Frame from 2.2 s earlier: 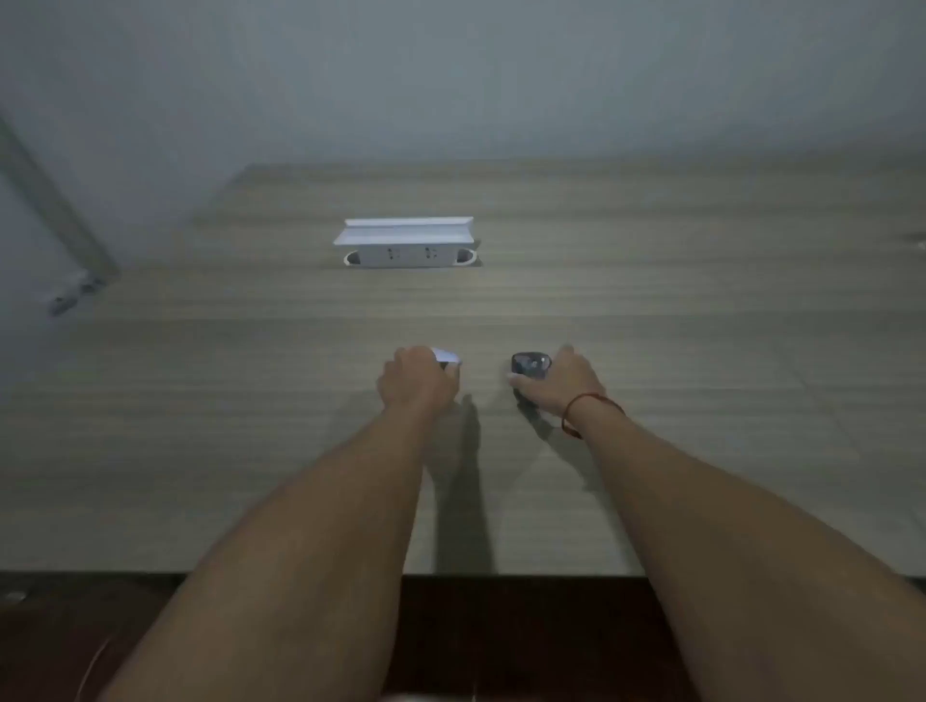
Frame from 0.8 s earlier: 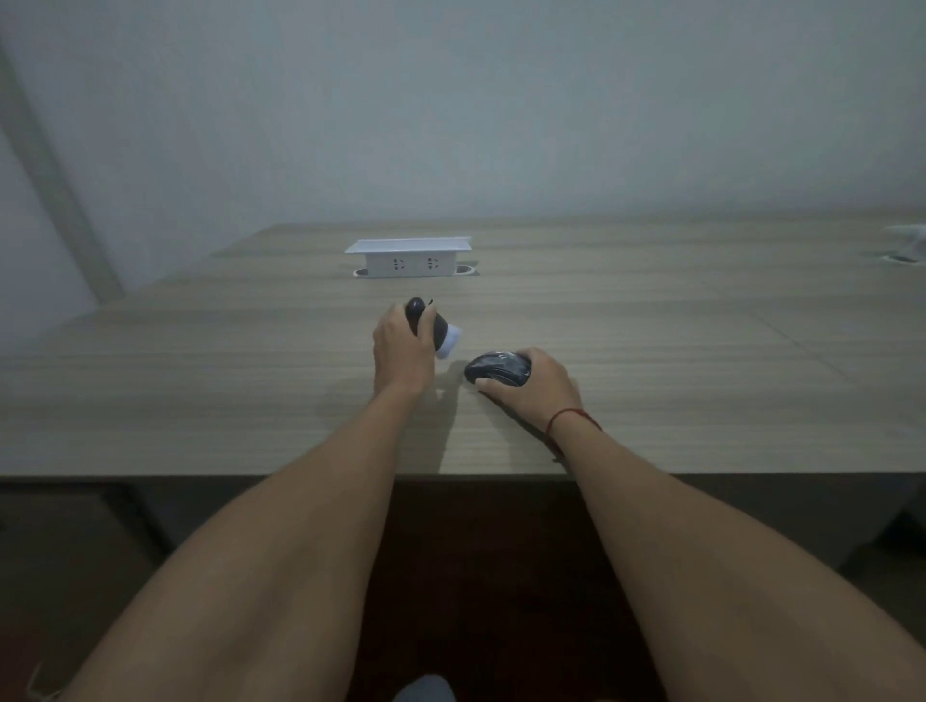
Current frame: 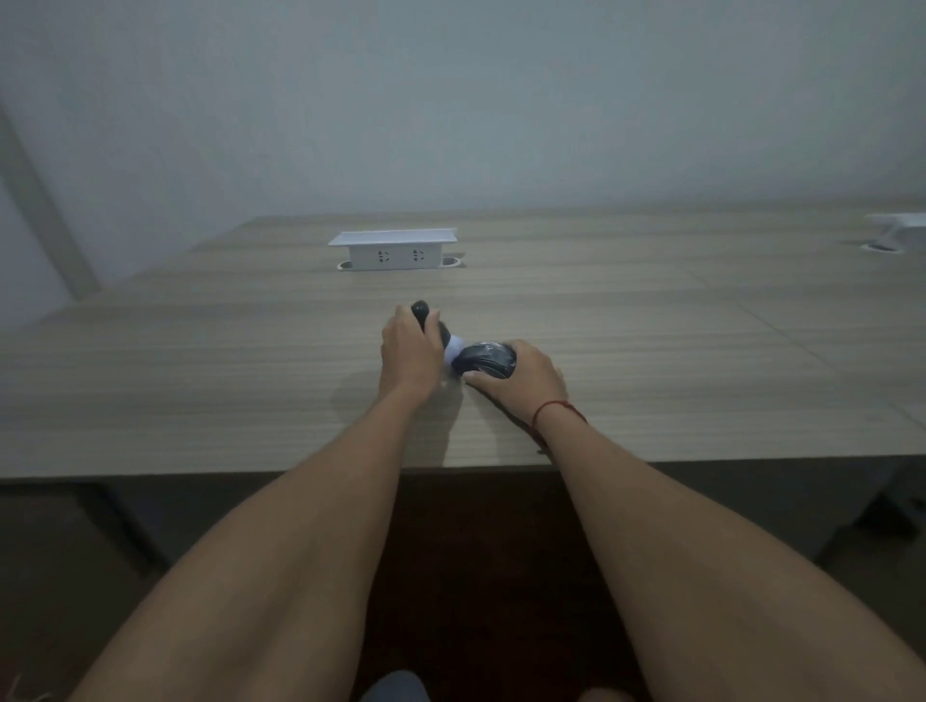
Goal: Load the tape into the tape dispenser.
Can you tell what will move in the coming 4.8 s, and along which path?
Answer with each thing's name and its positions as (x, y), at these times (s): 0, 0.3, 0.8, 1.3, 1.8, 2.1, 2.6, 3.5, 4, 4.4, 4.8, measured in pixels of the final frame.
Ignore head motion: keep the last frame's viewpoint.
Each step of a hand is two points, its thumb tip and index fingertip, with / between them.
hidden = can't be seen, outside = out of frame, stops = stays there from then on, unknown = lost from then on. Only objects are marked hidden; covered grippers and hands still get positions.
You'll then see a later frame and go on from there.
black-handled brush with white bristles: (440, 333) (467, 331) (467, 303) (444, 342) (438, 346) (448, 323) (441, 337) (457, 338) (449, 338) (456, 356) (451, 357)
left hand: (429, 306)/(418, 320) (460, 305)/(448, 318) (460, 279)/(450, 292) (441, 321)/(427, 333) (434, 324)/(423, 335) (439, 302)/(430, 315) (438, 315)/(423, 324) (445, 315)/(435, 325) (441, 322)/(432, 329) (447, 331)/(438, 347) (436, 335)/(428, 350)
right hand: (461, 376)/(491, 356) (464, 376)/(488, 360) (456, 374)/(488, 363) (458, 379)/(495, 357) (469, 384)/(495, 351) (463, 384)/(490, 349) (469, 385)/(495, 346) (479, 370)/(495, 352) (479, 356)/(498, 355) (489, 341)/(500, 369) (490, 342)/(500, 367)

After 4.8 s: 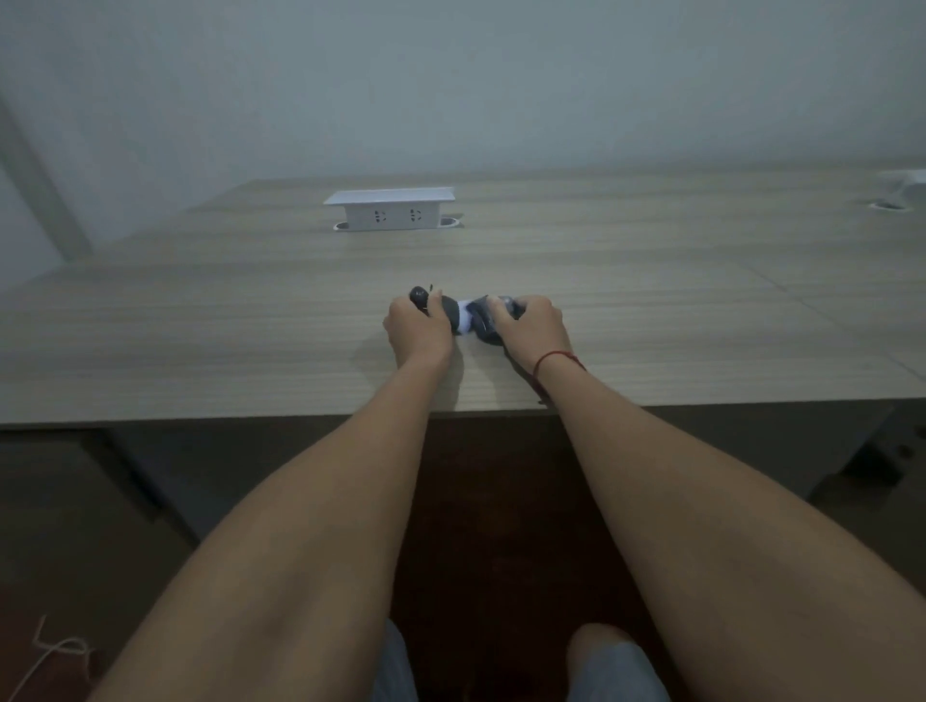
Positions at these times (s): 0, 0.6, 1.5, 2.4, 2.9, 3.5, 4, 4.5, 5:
black-handled brush with white bristles: (447, 310) (460, 305) (463, 302) (457, 302) (462, 305) (458, 282) (471, 288) (447, 292) (433, 299)
left hand: (433, 286)/(424, 303) (444, 281)/(436, 297) (446, 272)/(447, 293) (449, 281)/(440, 291) (460, 278)/(453, 297) (448, 259)/(441, 277) (467, 257)/(452, 271) (438, 263)/(428, 275) (427, 275)/(412, 290)
right hand: (486, 294)/(496, 320) (500, 290)/(512, 308) (498, 289)/(505, 312) (495, 292)/(500, 318) (495, 292)/(498, 315) (474, 338)/(498, 310) (463, 345)/(493, 315) (475, 346)/(489, 307) (478, 345)/(490, 307)

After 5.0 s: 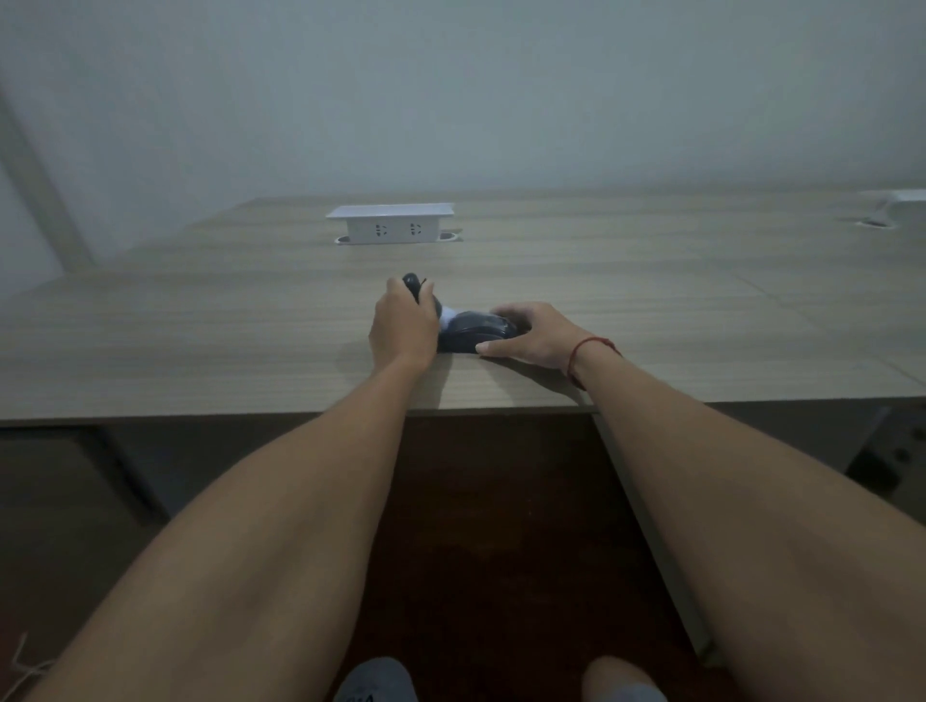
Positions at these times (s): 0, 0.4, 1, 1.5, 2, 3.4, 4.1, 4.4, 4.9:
black-handled brush with white bristles: (433, 302) (426, 302) (441, 322) (458, 309) (440, 320) (443, 317) (457, 287) (447, 310) (454, 292)
dark gray computer mouse: (476, 331) (474, 331) (493, 330) (499, 324) (494, 324) (489, 331) stops
left hand: (426, 278)/(412, 294) (421, 279)/(407, 291) (439, 293)/(426, 309) (449, 278)/(439, 296) (430, 289)/(415, 301) (443, 285)/(429, 292) (453, 260)/(444, 275) (448, 282)/(434, 292) (454, 263)/(441, 274)
right hand: (477, 346)/(488, 312) (472, 351)/(485, 311) (493, 308)/(517, 314) (458, 336)/(498, 311) (465, 341)/(502, 305) (462, 349)/(510, 293) (454, 350)/(495, 311) (459, 353)/(501, 302) (465, 353)/(500, 301)

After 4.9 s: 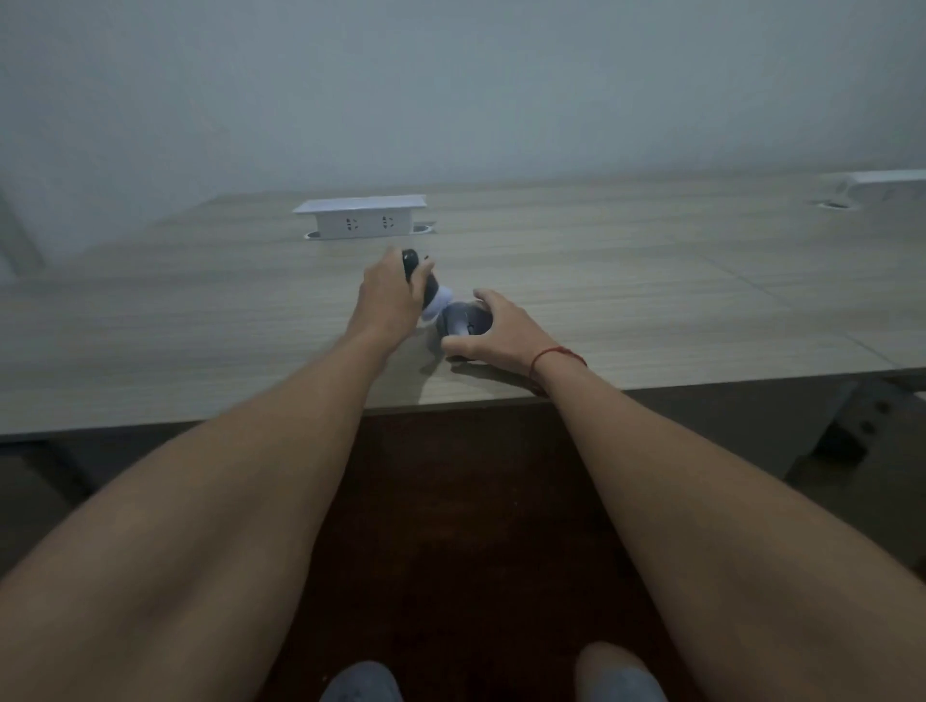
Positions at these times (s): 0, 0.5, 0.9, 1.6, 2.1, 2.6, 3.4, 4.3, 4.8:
black-handled brush with white bristles: (427, 285) (423, 278) (431, 280) (428, 322) (424, 313) (426, 315) (424, 303) (406, 305) (402, 271)
left hand: (425, 255)/(413, 267) (417, 254)/(402, 269) (426, 253)/(411, 270) (414, 291)/(413, 316) (400, 283)/(396, 299) (406, 292)/(403, 305) (415, 279)/(410, 302) (406, 280)/(391, 289) (403, 251)/(390, 264)
right hand: (441, 347)/(475, 292) (442, 343)/(465, 301) (440, 341)/(467, 308) (458, 304)/(475, 294) (459, 308)/(471, 308) (461, 306)/(472, 305) (431, 326)/(469, 313) (458, 348)/(472, 302) (479, 338)/(489, 289)

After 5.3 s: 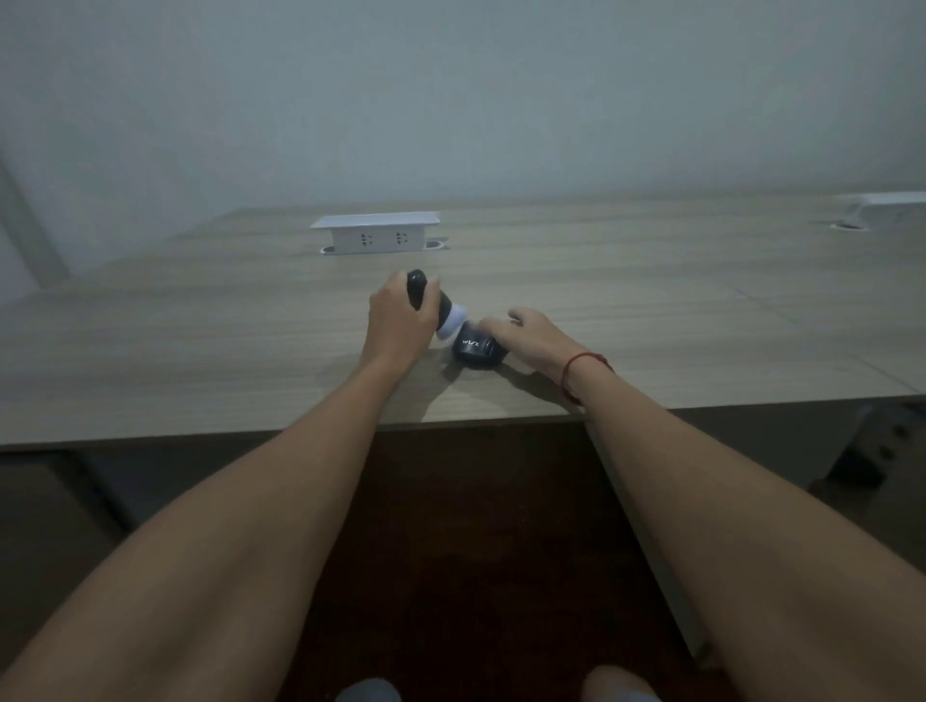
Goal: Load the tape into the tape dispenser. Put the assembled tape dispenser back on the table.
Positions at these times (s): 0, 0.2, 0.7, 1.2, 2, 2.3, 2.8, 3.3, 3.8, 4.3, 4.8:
black-handled brush with white bristles: (438, 304) (455, 306) (444, 295) (476, 293) (437, 304) (438, 313) (446, 311) (412, 300) (442, 301) (432, 321) (446, 335)
dark gray computer mouse: (479, 346) (488, 339) (479, 337) (481, 336) (471, 342) (473, 340) (474, 336) (460, 331) (471, 330) (480, 336) (489, 332)
left hand: (433, 275)/(425, 297) (453, 280)/(441, 300) (441, 268)/(431, 287) (489, 270)/(465, 286) (438, 276)/(421, 297) (428, 281)/(423, 304) (431, 280)/(425, 300) (395, 271)/(396, 297) (435, 271)/(428, 295) (424, 294)/(417, 319) (442, 316)/(428, 340)
right hand: (476, 319)/(496, 329) (453, 347)/(496, 323) (457, 348)/(482, 329) (458, 351)/(483, 321) (469, 325)/(476, 322) (472, 319)/(482, 315) (479, 318)/(477, 332) (427, 348)/(489, 299) (436, 341)/(486, 295) (462, 350)/(487, 304) (468, 350)/(493, 304)

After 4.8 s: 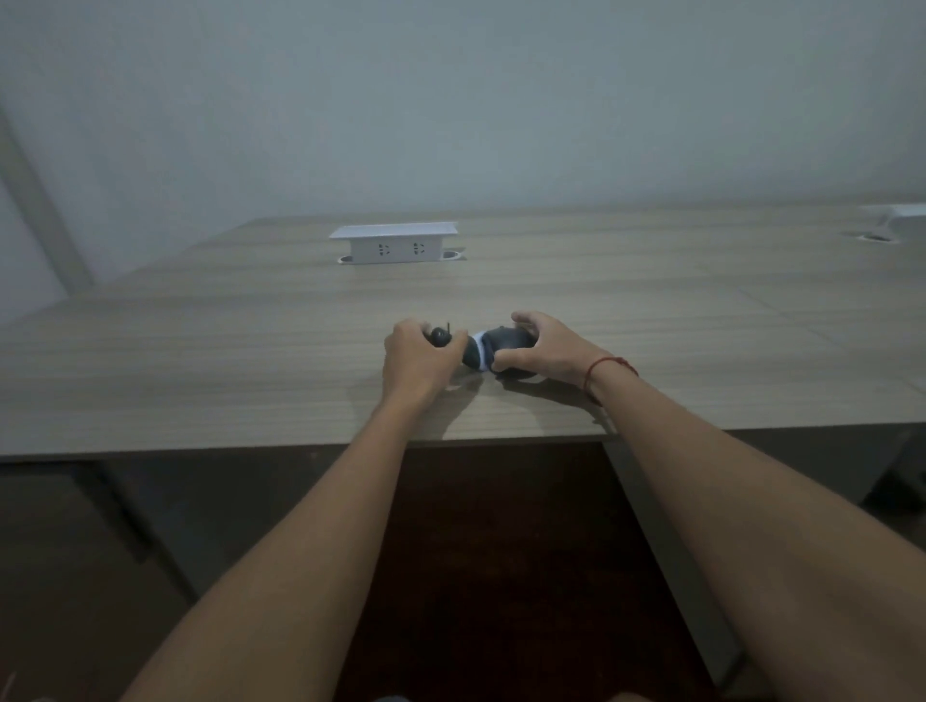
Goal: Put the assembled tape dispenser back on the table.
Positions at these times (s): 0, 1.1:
black-handled brush with white bristles: (466, 349) (450, 310)
dark gray computer mouse: (509, 346) (505, 311)
left hand: (462, 330)/(447, 354) (447, 322)/(457, 314)
right hand: (488, 364)/(513, 317) (490, 314)/(507, 312)

